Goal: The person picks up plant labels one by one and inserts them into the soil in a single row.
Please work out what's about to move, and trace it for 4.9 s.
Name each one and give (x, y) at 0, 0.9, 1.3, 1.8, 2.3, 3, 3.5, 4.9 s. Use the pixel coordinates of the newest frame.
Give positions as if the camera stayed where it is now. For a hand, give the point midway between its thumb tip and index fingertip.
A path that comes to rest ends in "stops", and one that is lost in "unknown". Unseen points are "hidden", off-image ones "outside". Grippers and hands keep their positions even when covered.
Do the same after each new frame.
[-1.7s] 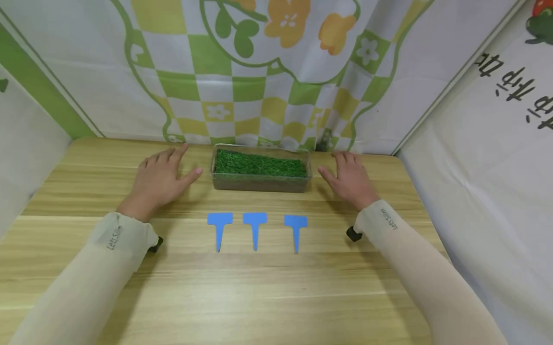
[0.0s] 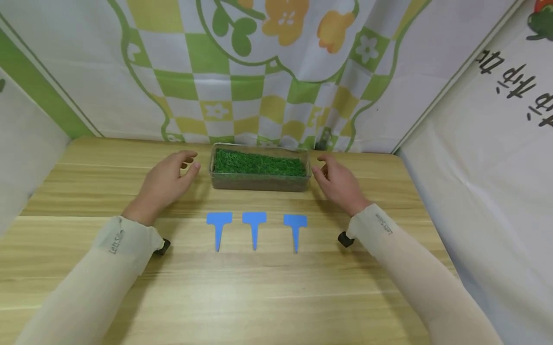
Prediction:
left hand: (194, 158) (211, 157) (211, 155) (210, 156) (210, 160) (210, 165) stops

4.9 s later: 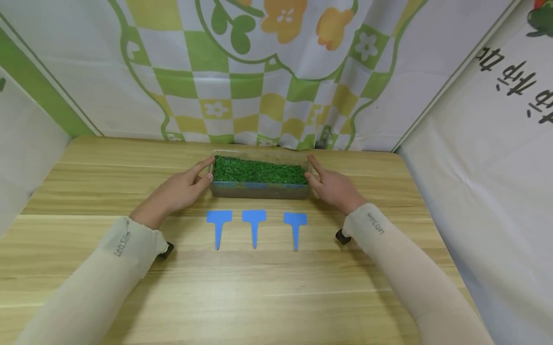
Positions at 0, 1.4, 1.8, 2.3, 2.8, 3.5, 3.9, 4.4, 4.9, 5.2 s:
blue T-shaped plant label: (219, 223) (219, 223) (219, 224) (219, 224) (214, 224) (216, 222) (217, 210) (222, 189) (227, 169) (226, 167)
left hand: (209, 166) (215, 214) (222, 227) (220, 226) (219, 218) (214, 209) (213, 203) (215, 182) (220, 164) (220, 159)

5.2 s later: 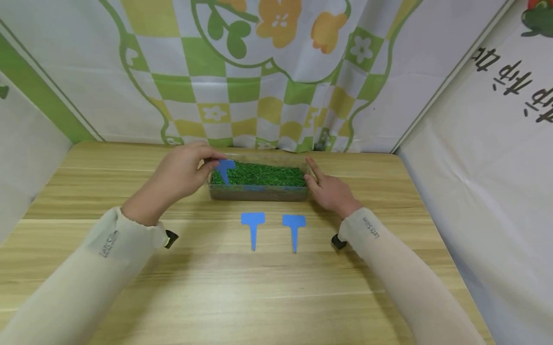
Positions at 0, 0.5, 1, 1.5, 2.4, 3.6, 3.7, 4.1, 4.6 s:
blue T-shaped plant label: (224, 170) (230, 163) (235, 166) stops
left hand: (218, 162) (224, 156) (229, 160) (230, 157) (230, 159) (230, 161) stops

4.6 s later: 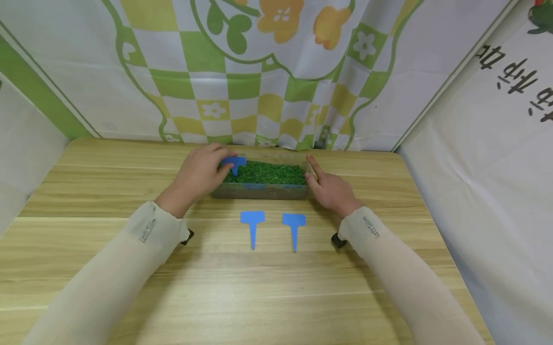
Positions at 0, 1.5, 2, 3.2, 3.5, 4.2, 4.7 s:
blue T-shaped plant label: (252, 223) (252, 224) (253, 223) (247, 235) (247, 234) (246, 225) (244, 215)
left hand: (229, 162) (255, 224) (254, 224) (248, 230) (247, 232) (247, 223) (247, 208)

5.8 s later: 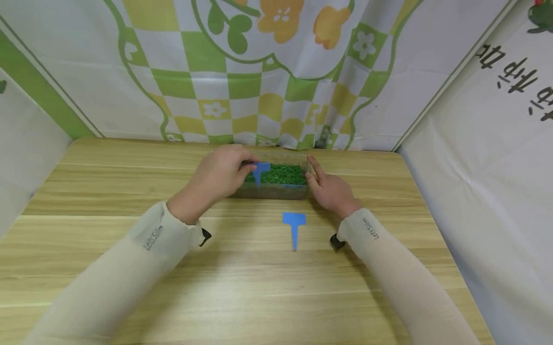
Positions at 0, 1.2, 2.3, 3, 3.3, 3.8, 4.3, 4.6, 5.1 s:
left hand: (253, 166) (254, 155) (254, 159) (254, 159) (256, 158) (266, 174) (278, 211) (285, 220) (294, 227)

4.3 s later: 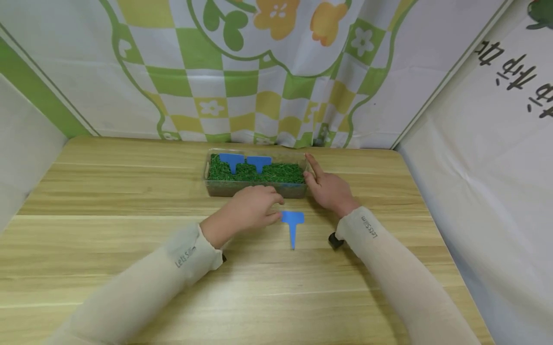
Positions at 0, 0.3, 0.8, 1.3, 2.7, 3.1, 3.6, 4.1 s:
blue T-shaped plant label: (293, 224) (293, 224) (293, 224) (292, 224) (283, 216) (278, 204) (281, 178) (283, 160)
left hand: (275, 210) (283, 218) (292, 226) (292, 229) (280, 206) (272, 197) (273, 172) (276, 154)

